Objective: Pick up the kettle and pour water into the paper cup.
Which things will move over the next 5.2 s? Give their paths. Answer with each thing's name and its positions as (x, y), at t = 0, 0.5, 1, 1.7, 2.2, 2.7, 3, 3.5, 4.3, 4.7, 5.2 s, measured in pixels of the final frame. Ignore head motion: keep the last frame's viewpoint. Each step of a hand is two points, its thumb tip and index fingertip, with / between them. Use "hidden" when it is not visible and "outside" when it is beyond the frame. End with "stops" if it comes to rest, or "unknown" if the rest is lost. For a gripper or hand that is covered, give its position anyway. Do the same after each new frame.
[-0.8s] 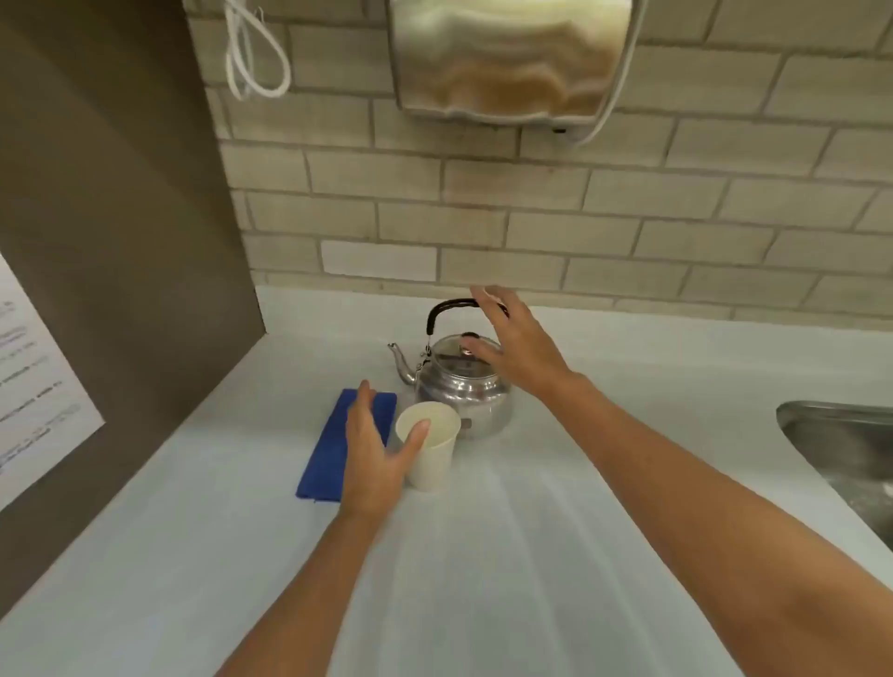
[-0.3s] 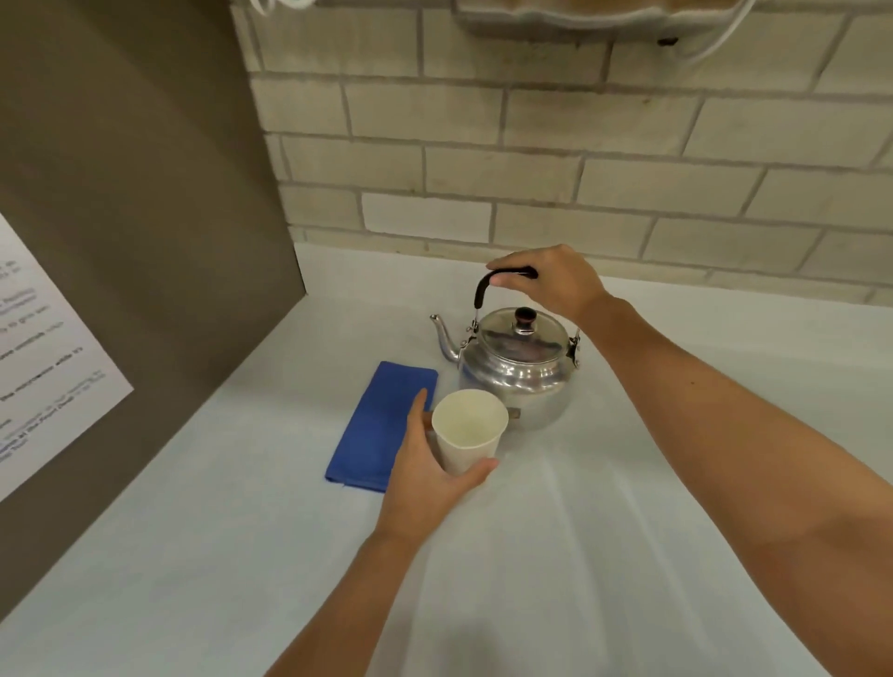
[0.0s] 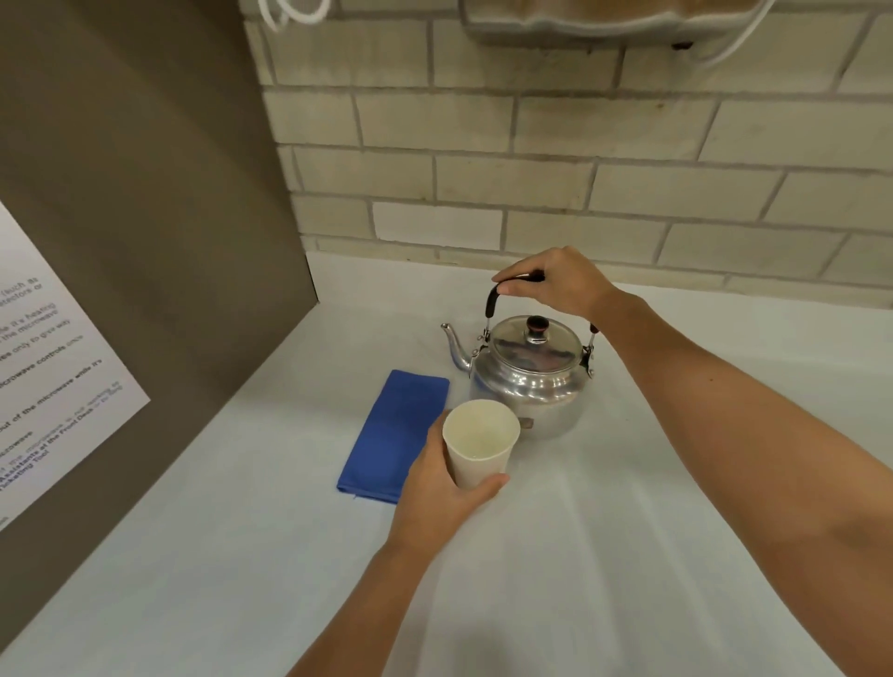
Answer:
silver kettle with black handle: (530, 374) (572, 373) (678, 412) (677, 428) (673, 409) (673, 405) (673, 403) (679, 401) (681, 399) (674, 412) (592, 382)
left hand: (511, 478)/(462, 413) (503, 475)/(467, 425) (505, 476)/(465, 427) (505, 477)/(466, 426) (506, 477)/(468, 427) (506, 478)/(466, 427) (505, 478)/(463, 427) (505, 476)/(464, 427) (507, 479)/(467, 428) (508, 483)/(466, 425) (501, 480)/(469, 435)
right hand: (500, 292)/(496, 281) (534, 281)/(531, 276) (570, 286)/(563, 279) (518, 351)/(514, 337) (509, 345)/(506, 330) (501, 347)/(501, 331) (501, 345)/(499, 332) (507, 345)/(507, 334) (509, 349)/(509, 334) (529, 332)/(524, 322) (551, 278)/(544, 276)

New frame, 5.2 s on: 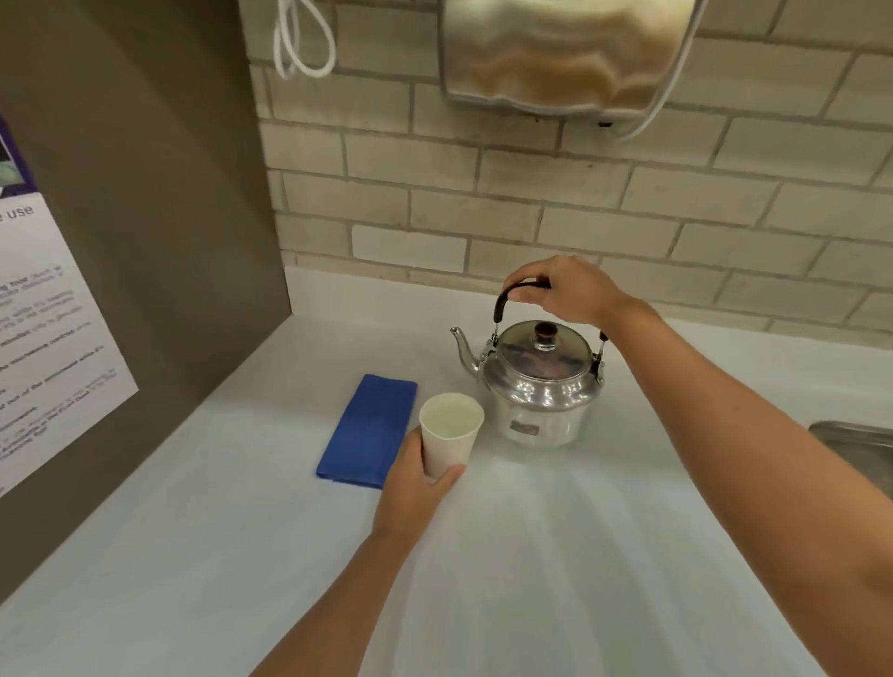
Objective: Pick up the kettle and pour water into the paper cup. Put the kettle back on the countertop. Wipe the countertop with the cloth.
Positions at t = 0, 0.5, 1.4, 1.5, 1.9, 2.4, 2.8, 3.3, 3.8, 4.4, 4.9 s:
silver kettle with black handle: (540, 381) (500, 381) stops
folded blue cloth: (368, 430) (368, 430) (368, 430) (368, 430) (381, 419) (350, 467) (453, 585) (483, 577) (545, 524) (342, 508) (316, 527)
left hand: (465, 464)/(437, 427) (463, 463)/(435, 426) (389, 445)/(398, 415) (385, 424)/(390, 400) (399, 410)/(404, 385) (370, 455)/(377, 423) (471, 565)/(455, 512) (504, 558)/(478, 507) (567, 509)/(552, 467) (364, 491)/(359, 454) (340, 508)/(337, 467)
right hand: (508, 292)/(502, 290) (478, 301)/(478, 300) (530, 433)/(537, 405) (539, 477)/(548, 447) (560, 540)/(573, 501) (557, 542)/(571, 503) (562, 541)/(571, 507) (612, 561)/(603, 518) (612, 558)/(604, 515) (583, 511)/(586, 488) (570, 496)/(579, 480)

